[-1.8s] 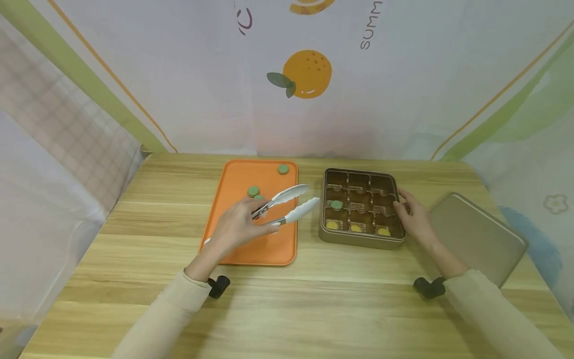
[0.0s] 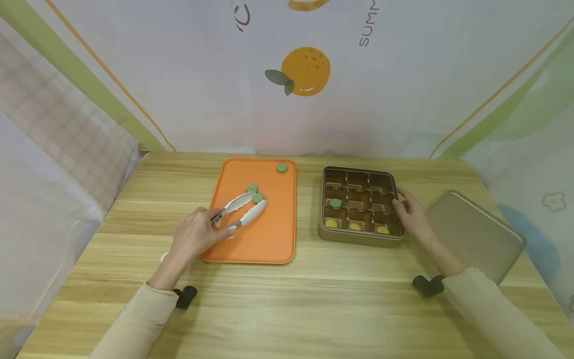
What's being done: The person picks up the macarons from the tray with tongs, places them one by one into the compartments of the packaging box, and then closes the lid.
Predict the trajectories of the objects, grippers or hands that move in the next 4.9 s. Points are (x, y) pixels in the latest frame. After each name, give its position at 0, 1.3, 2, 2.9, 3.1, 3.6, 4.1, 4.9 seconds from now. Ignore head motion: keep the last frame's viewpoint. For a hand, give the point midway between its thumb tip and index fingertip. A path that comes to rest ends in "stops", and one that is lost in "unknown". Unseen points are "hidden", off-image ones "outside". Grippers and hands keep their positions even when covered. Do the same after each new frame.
white-tipped metal tongs: (220, 222) (216, 222) (214, 225) (243, 213) (263, 209) (298, 206) (314, 207) (323, 209)
green macaron: (257, 198) (255, 202) (255, 200) (286, 186) (308, 185) (343, 188) (359, 192) (365, 197)
left hand: (224, 229) (220, 224) (217, 224) (248, 212) (269, 209) (302, 207) (319, 208) (325, 210)

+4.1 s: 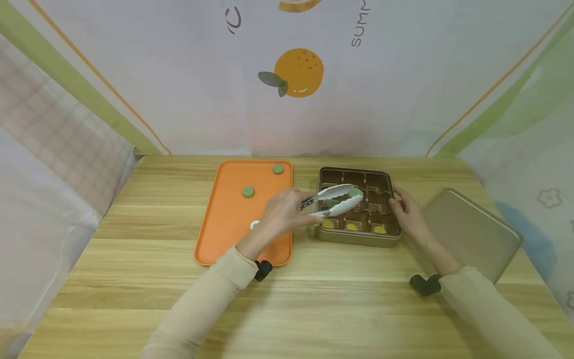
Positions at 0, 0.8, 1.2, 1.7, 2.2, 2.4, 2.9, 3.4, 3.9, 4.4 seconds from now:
white-tipped metal tongs: (310, 208) (319, 210) (320, 210) (320, 210) (311, 210) (302, 209) (259, 214) (228, 220) (214, 220) (211, 219)
green macaron: (355, 192) (361, 197) (358, 198) (356, 201) (353, 205) stops
left hand: (315, 209) (321, 211) (322, 210) (322, 211) (317, 209) (306, 209) (265, 211) (232, 218) (217, 221) (213, 216)

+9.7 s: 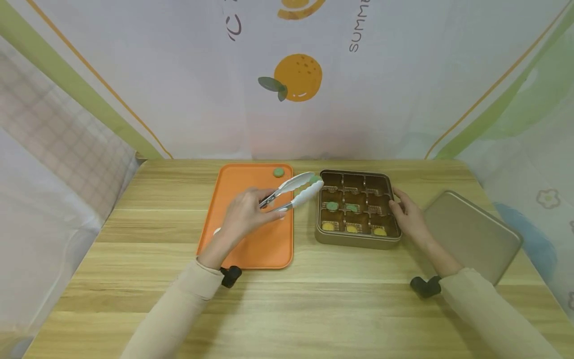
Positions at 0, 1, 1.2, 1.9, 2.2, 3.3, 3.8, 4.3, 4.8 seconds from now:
white-tipped metal tongs: (273, 204) (329, 211) (336, 211) (340, 213) (340, 213) (307, 202) (264, 199) (248, 194) (248, 190)
green macaron: (315, 179) (372, 195) (378, 198) (380, 203) (379, 204) (377, 210) stops
left hand: (278, 205) (332, 211) (338, 213) (342, 214) (342, 215) (311, 199) (267, 204) (251, 198) (250, 196)

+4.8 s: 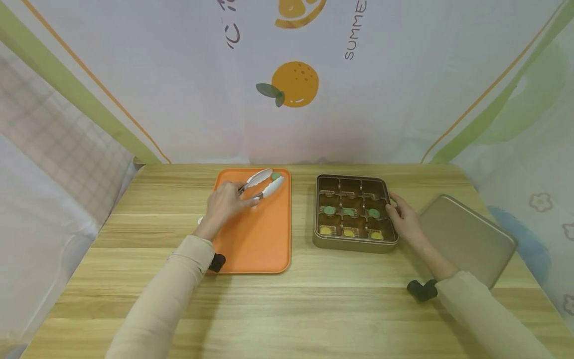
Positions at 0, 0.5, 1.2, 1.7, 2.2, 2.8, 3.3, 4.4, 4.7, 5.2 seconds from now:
white-tipped metal tongs: (246, 194) (247, 192) (248, 192) (248, 193) (248, 193) (247, 194) (260, 190) (291, 193) (295, 194) (297, 195)
green macaron: (275, 177) (275, 177) (274, 177) (275, 176) (274, 176) (275, 174) (290, 169) (328, 175) (330, 179) (328, 184)
left hand: (248, 200) (247, 198) (249, 197) (250, 197) (252, 197) (251, 192) (263, 189) (295, 193) (299, 195) (301, 195)

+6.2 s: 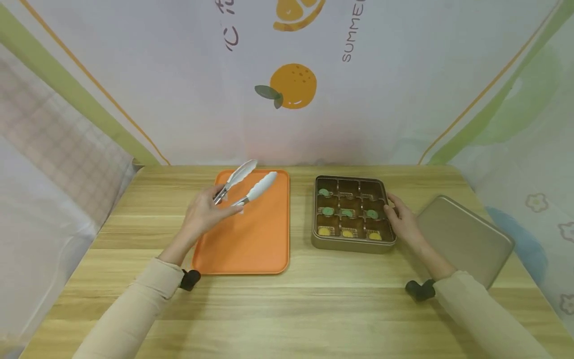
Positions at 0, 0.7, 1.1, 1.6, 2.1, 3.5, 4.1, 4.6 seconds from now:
white-tipped metal tongs: (226, 202) (153, 221) (141, 225) (137, 229) stops
left hand: (232, 203) (155, 216) (140, 219) (137, 222) (137, 224) (336, 190) (426, 214) (431, 212)
right hand: (384, 198) (384, 199) (384, 199) (384, 198) (385, 199) (465, 214) (509, 255) (505, 259)

